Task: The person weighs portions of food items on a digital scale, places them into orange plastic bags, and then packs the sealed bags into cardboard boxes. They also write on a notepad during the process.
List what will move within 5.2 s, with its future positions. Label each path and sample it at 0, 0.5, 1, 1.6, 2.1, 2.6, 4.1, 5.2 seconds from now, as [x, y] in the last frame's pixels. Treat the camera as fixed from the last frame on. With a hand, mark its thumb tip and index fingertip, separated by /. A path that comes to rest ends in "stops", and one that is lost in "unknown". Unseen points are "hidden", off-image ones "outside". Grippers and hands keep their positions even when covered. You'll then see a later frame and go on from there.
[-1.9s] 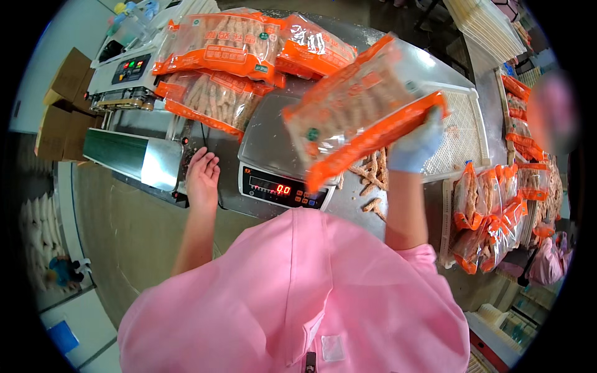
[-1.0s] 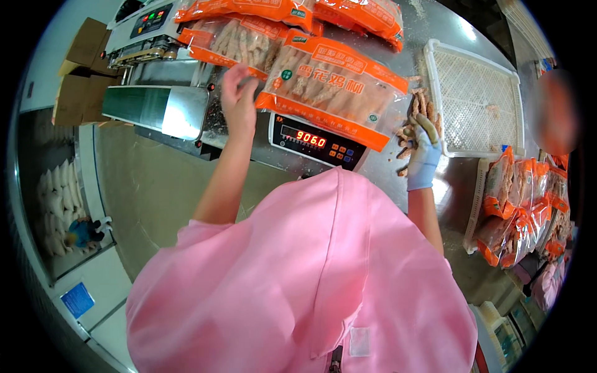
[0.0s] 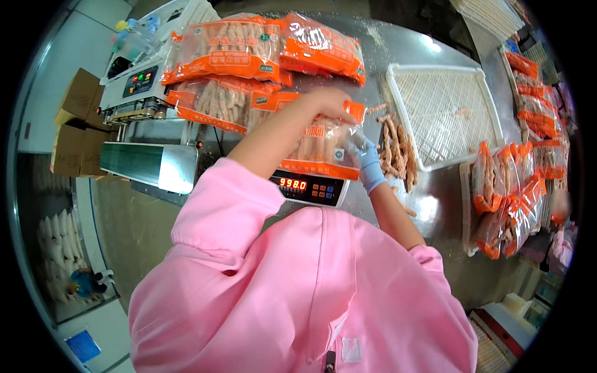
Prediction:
orange bag of chicken strips: [312, 135] [280, 40] [273, 37] stops
white plastic mesh tray: [444, 114] [444, 114] [444, 114] [449, 113] [447, 103] [509, 109] [444, 357] [465, 346]
left hand: [352, 118]/[350, 104] outside [226, 42]/[237, 36] [279, 122]/[261, 105] [271, 164]/[253, 146] [261, 153]/[249, 134] [380, 221]/[385, 220] [444, 292]/[443, 288]
right hand: [345, 144]/[345, 134] [405, 159]/[411, 144] [442, 211]/[450, 199] [438, 166]/[447, 164] [448, 145]/[466, 148] [468, 184]/[497, 184] outside [464, 297]/[469, 293]

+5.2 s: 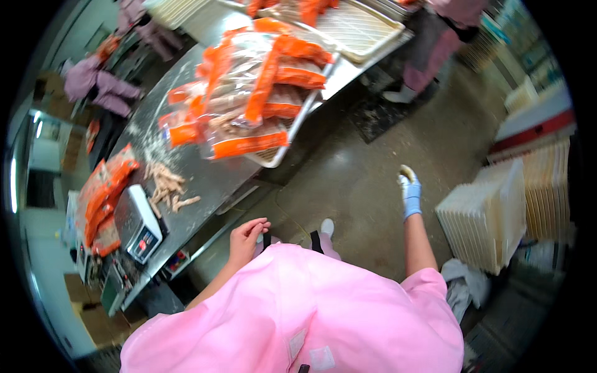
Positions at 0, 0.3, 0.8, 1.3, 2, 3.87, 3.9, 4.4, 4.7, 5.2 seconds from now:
white plastic tray of bags: [257, 103] [257, 103] [238, 113] [208, 100] [207, 122] [147, 151] stops
orange bag of chicken strips: hidden hidden hidden hidden [237, 153] [126, 208] [128, 211] [136, 213] stops
left hand: [259, 226]/[264, 222] [230, 234]/[224, 221] [236, 186]/[233, 177] [196, 153]/[196, 156] [162, 148]/[162, 148] [135, 258]/[125, 257] [134, 258]/[125, 258] [130, 253]/[121, 252] [127, 251]/[117, 251] [128, 256]/[119, 257]
right hand: [401, 178]/[403, 167] [340, 141]/[337, 133] [293, 135]/[293, 134] [278, 94]/[271, 88] [267, 149]/[270, 141] [114, 182]/[115, 184] [117, 183]/[117, 185] [201, 205]/[197, 194] [198, 204]/[194, 198] [166, 175]/[167, 167]

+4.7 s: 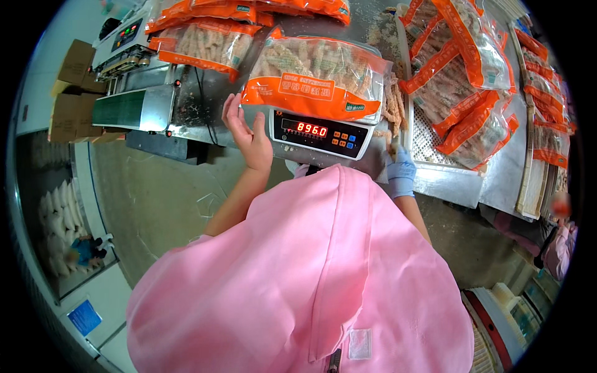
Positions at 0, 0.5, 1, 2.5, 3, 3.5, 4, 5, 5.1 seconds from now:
orange bag of chicken strips: [317, 76] [317, 76] [317, 76] [305, 84] [300, 83] [300, 83] [320, 91] [301, 89] [282, 79]
digital scale: [322, 117] [322, 117] [323, 111] [319, 96] stops
left hand: [260, 115]/[239, 97] [254, 123]/[233, 107] [279, 122]/[269, 113] [208, 90]/[197, 80] [211, 128]/[198, 118] [243, 100]/[229, 86] [375, 67]/[370, 64] [349, 45]/[343, 55] [308, 28]/[308, 41]
right hand: [389, 156]/[393, 147] [411, 108]/[420, 104] [373, 146]/[374, 141] [369, 95]/[364, 88] [398, 69]/[395, 63] [396, 73]/[392, 61] [415, 147]/[413, 133] [344, 101]/[344, 95] [326, 103]/[322, 93]

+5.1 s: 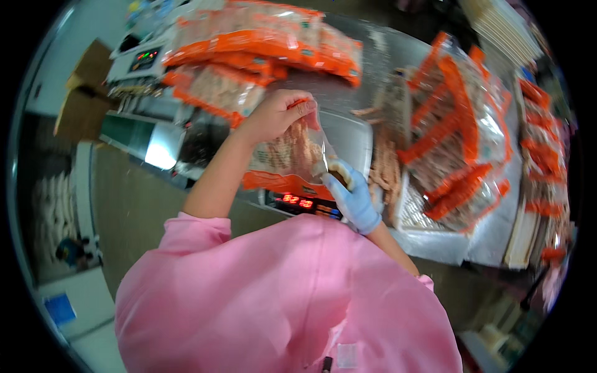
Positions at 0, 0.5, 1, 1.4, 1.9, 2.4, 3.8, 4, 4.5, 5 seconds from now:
orange bag of chicken strips: [285, 154] [184, 126] [241, 92] [239, 97] [233, 96] stops
orange bag of chicken strips: [474, 107] [474, 107] [474, 107] [474, 107] [474, 109] [460, 125] [311, 155] [310, 152] [310, 158] [303, 161]
left hand: [314, 107]/[312, 118] [151, 129]/[162, 131] [195, 101]/[204, 101] [181, 105]/[184, 103] [235, 219]/[215, 209] [233, 178]/[216, 162] [282, 139]/[270, 113] [278, 136]/[267, 112] [269, 145]/[255, 123] [239, 178]/[216, 162]
right hand: [322, 181]/[319, 171] [215, 130]/[207, 127] [317, 152]/[309, 132] [491, 95]/[486, 81] [469, 62]/[473, 66] [505, 58]/[503, 62] [357, 164]/[363, 156] [341, 160]/[360, 155] [375, 156]/[369, 152] [396, 176]/[398, 163]

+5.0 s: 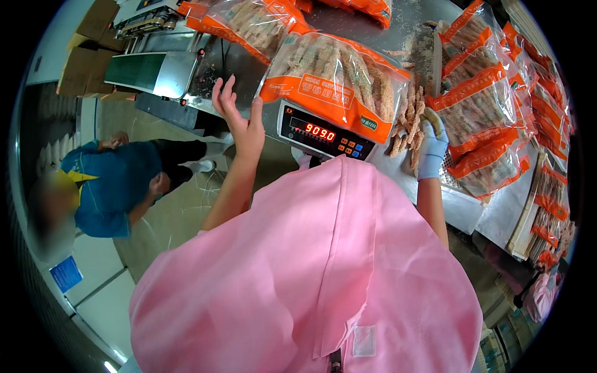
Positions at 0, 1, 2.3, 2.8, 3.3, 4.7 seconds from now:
orange bag of chicken strips: [334, 84] [338, 83] [338, 83] [236, 33] [245, 3] [262, 27]
orange bag of chicken strips: [490, 166] [490, 166] [490, 166] [490, 166] [490, 166] [505, 169]
left hand: [259, 98]/[235, 79] [294, 103]/[274, 77] [398, 92]/[396, 78] outside [187, 16]/[198, 9] [252, 107]/[242, 94]
right hand: [424, 122]/[427, 109] [402, 72]/[399, 71] [377, 126]/[391, 105] [349, 100]/[347, 70] [406, 152]/[408, 136] [514, 163]/[516, 157]

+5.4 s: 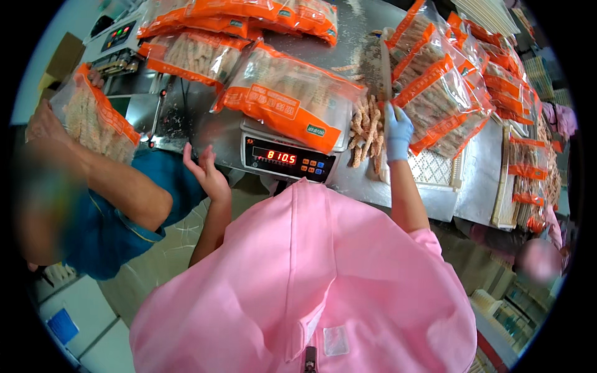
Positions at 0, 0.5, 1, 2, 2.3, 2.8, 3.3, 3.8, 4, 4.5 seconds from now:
breaded chicken strip: hidden [387, 133] [340, 110] hidden hidden hidden hidden hidden hidden hidden
breaded chicken strip: hidden hidden hidden [378, 161] [341, 111] hidden hidden hidden hidden hidden
breaded chicken strip: hidden hidden hidden hidden hidden hidden [382, 113] [349, 112] [329, 114] [326, 117]
left hand: [209, 155]/[189, 145] [225, 145]/[205, 135] [229, 139]/[212, 125] [222, 146]/[208, 136] [229, 140]/[216, 128] [224, 145]/[212, 134] [223, 147]/[210, 135] [231, 143]/[220, 130] [233, 139]/[222, 126] [231, 134]/[219, 121]
right hand: [386, 104]/[388, 108] [378, 141]/[380, 132] [337, 115]/[338, 114] [371, 165]/[374, 156] [350, 132]/[352, 123] [380, 130]/[387, 118] [383, 126]/[388, 122] [348, 119]/[349, 117] [328, 112]/[331, 113] [365, 134]/[364, 132]

